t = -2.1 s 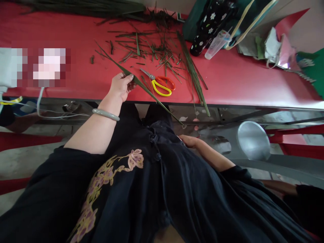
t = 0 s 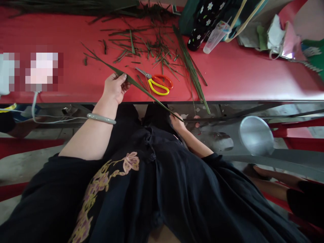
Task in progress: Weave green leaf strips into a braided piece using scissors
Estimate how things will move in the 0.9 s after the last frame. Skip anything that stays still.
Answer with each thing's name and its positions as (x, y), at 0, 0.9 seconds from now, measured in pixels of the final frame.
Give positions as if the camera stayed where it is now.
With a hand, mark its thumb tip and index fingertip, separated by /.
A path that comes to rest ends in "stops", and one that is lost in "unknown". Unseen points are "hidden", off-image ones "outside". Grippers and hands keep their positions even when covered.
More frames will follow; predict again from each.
right hand: (171, 117)/(169, 119) (165, 121)/(163, 121)

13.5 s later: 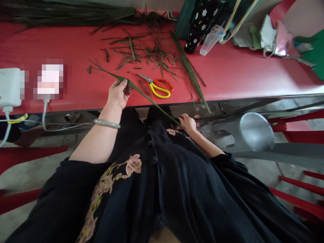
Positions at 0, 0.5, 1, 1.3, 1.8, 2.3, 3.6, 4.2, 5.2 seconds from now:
long green leaf strip: (135, 88) (136, 88) (136, 87) (136, 87) (135, 87) (136, 88) (135, 85) (130, 82) (126, 80)
left hand: (128, 80)/(125, 82) (128, 81)/(126, 82) (127, 80)/(125, 81) (126, 80)/(125, 82) (126, 80)/(125, 82) (127, 82)/(125, 82) (140, 88)/(138, 91) (138, 87)/(136, 90) (135, 85)/(133, 86)
right hand: (179, 118)/(181, 118) (182, 116)/(182, 119) (192, 121)/(181, 122) (154, 153)/(151, 156) (157, 153)/(155, 157) (168, 182)/(157, 177) (140, 92)/(141, 93) (137, 91)/(139, 93) (145, 92)/(146, 89)

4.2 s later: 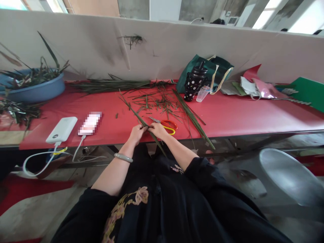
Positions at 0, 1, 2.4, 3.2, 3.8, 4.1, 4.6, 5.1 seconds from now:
long green leaf strip: (143, 123) (141, 121) (143, 116) (151, 114) (152, 117) (148, 114) (139, 109) (142, 104)
right hand: (148, 129)/(149, 130) (154, 130)/(155, 127) (148, 130)/(150, 133) (152, 128)/(152, 129) (151, 128)/(152, 128) (152, 131)/(152, 129) (151, 131)/(150, 129) (152, 130)/(152, 131)

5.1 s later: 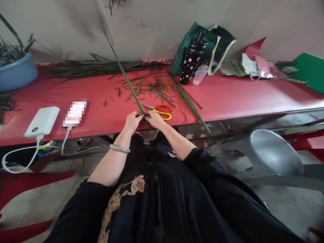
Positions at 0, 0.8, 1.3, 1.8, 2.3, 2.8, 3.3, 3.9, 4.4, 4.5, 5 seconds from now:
long green leaf strip: (132, 88) (127, 97) (151, 94) (156, 90) (164, 89) (165, 89) (172, 92) (187, 92) (186, 91) (184, 91) (178, 92)
left hand: (145, 115)/(143, 116) (140, 113)/(139, 112) (147, 119)/(147, 118) (149, 123)/(148, 121) (149, 123)/(148, 122) (148, 119)/(146, 120) (148, 119)/(147, 121) (148, 120)/(147, 123) (146, 122)/(144, 124) (145, 123)/(143, 125) (143, 128)/(141, 130)
right hand: (145, 117)/(146, 118) (143, 120)/(144, 120) (146, 115)/(147, 116) (146, 117)/(147, 117) (148, 115)/(148, 113) (145, 117)/(146, 119) (146, 115)/(145, 116) (152, 110)/(150, 109) (149, 110)/(148, 110) (150, 110)/(149, 110) (161, 101)/(160, 102)

